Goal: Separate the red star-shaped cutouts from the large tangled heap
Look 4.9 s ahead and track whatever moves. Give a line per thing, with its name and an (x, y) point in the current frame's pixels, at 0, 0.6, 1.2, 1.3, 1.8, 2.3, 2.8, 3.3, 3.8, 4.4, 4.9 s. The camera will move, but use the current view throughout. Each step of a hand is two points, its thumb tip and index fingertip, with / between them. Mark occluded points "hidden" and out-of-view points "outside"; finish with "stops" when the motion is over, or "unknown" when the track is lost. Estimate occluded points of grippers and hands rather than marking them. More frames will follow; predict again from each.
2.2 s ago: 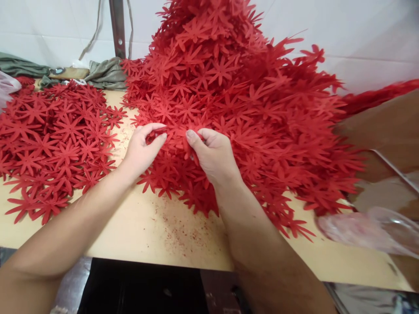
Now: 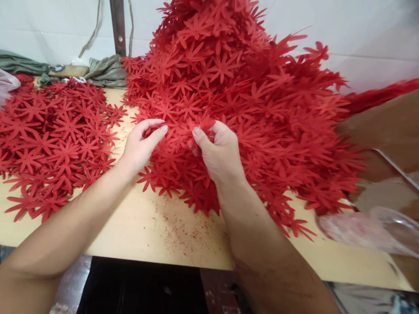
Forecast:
small stack of red star-shaped cutouts: (179, 135) (166, 138) (179, 139) (178, 138) (163, 135) (180, 133) (167, 133) (176, 130) (176, 131) (170, 135) (155, 131)
left hand: (169, 128)/(168, 126) (160, 119)/(157, 126) (181, 143)/(180, 138) (177, 142)/(177, 140) (153, 121)/(151, 120) (180, 135)/(178, 131) (162, 124)/(159, 128) (167, 125)/(161, 128) (174, 135)/(173, 134) (169, 127)/(168, 130) (166, 120)/(164, 130)
right hand: (187, 125)/(196, 135) (169, 143)/(172, 136) (183, 130)/(190, 149) (182, 131)/(186, 148) (171, 142)/(178, 136) (180, 131)/(195, 151) (173, 140)/(180, 151) (185, 129)/(194, 143) (201, 121)/(185, 132) (176, 140)/(180, 142) (170, 161)/(175, 156)

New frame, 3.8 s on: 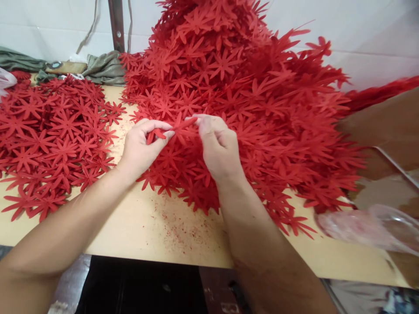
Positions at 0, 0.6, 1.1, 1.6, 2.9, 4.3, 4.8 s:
small stack of red star-shaped cutouts: (175, 129) (169, 133) (155, 129) (157, 129) (180, 138) (172, 131) (172, 131)
left hand: (174, 133)/(172, 132) (169, 125)/(167, 127) (165, 118)/(164, 128) (166, 121)/(164, 131) (183, 143)/(177, 142) (171, 124)/(168, 124) (174, 128)/(169, 127)
right hand: (200, 118)/(184, 130) (176, 138)/(180, 140) (170, 160)/(174, 154) (174, 149)/(182, 149) (183, 129)/(191, 144) (179, 137)/(196, 139) (173, 137)/(189, 144)

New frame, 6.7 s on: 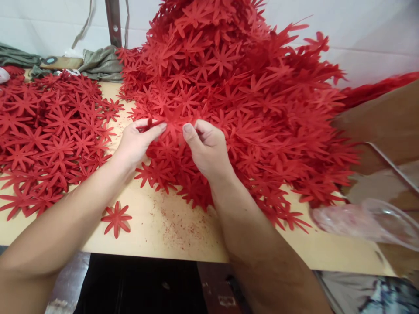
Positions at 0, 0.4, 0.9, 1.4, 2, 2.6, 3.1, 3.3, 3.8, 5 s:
small stack of red star-shaped cutouts: (172, 126) (172, 126) (177, 130) (176, 132) (163, 124) (138, 123) (141, 125) (138, 120) (157, 133) (181, 126)
single red star-shaped cutout: (117, 219) (117, 219) (117, 219) (117, 219) (117, 219) (117, 219) (153, 153) (169, 137) hidden hidden
left hand: (172, 124)/(164, 126) (172, 129)/(166, 131) (183, 133)/(172, 138) (181, 134)/(173, 134) (157, 121)/(161, 118) (145, 110)/(146, 124) (145, 115)/(148, 129) (143, 115)/(146, 129) (159, 130)/(157, 142) (172, 132)/(171, 129)
right hand: (185, 124)/(195, 144) (191, 123)/(187, 118) (183, 124)/(181, 139) (185, 123)/(184, 143) (195, 117)/(198, 139) (113, 221)/(123, 206) (153, 152)/(152, 151) (170, 136)/(168, 136) (169, 122)/(163, 119) (183, 114)/(191, 143)

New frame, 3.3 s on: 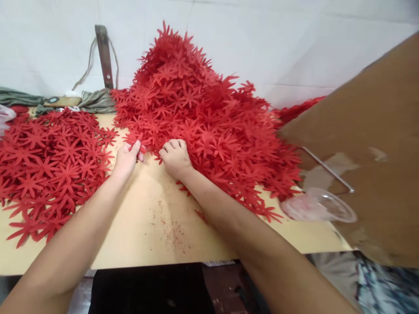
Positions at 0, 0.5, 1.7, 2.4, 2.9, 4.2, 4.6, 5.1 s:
small stack of red star-shaped cutouts: (136, 145) (152, 154) (171, 148) (162, 152) (166, 153) (162, 154) (168, 153) (169, 155)
left hand: (140, 141)/(143, 152) (153, 152)/(153, 161) (164, 153)/(163, 151) (158, 153)/(159, 157) (158, 153)/(159, 156) (161, 154)/(160, 152) (169, 154)/(165, 151) (168, 159)/(167, 157)
right hand: (162, 155)/(160, 155) (161, 145)/(155, 143) (170, 140)/(179, 161) (162, 151)/(159, 153) (167, 149)/(171, 162) (160, 154)/(160, 157) (168, 144)/(180, 161) (168, 145)/(177, 161)

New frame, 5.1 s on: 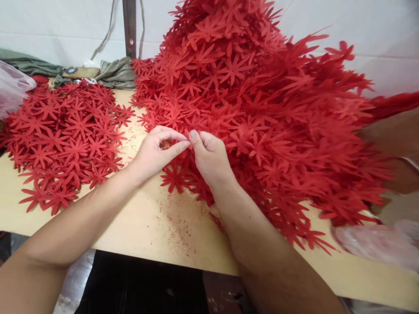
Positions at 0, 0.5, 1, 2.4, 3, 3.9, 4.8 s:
small stack of red star-shaped cutouts: (187, 141) (172, 136) (174, 138) (183, 139) (180, 140) (174, 136) (174, 137)
left hand: (185, 146)/(185, 143) (165, 129)/(162, 135) (165, 132)/(162, 125) (180, 139)/(170, 151) (178, 143)/(178, 135) (155, 132)/(160, 125) (159, 128)/(158, 130)
right hand: (189, 127)/(197, 149) (173, 139)/(181, 152) (178, 137)/(190, 152) (177, 142)/(179, 143) (176, 137)/(182, 143) (181, 140)/(188, 137) (179, 139)/(189, 144)

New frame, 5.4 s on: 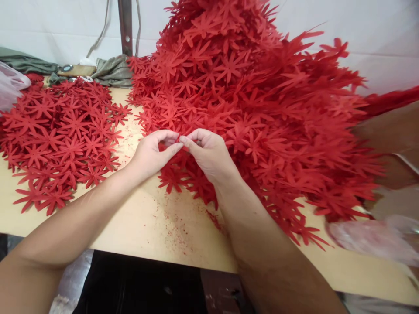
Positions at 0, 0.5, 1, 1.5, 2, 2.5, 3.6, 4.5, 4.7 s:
small stack of red star-shaped cutouts: (179, 140) (167, 139) (178, 139) (181, 137) (182, 137) (174, 139) (172, 136) (180, 140) (176, 135)
left hand: (181, 144)/(179, 141) (158, 125)/(156, 127) (175, 140)/(178, 142) (172, 135)/(173, 136) (188, 140)/(183, 135) (174, 133)/(171, 139) (159, 123)/(157, 134) (179, 142)/(177, 144) (165, 132)/(164, 135)
right hand: (174, 137)/(185, 146) (178, 137)/(187, 143) (171, 143)/(177, 140) (188, 133)/(188, 140) (184, 132)/(198, 150) (167, 140)/(174, 146) (185, 131)/(198, 147) (183, 131)/(193, 149) (194, 124)/(203, 144)

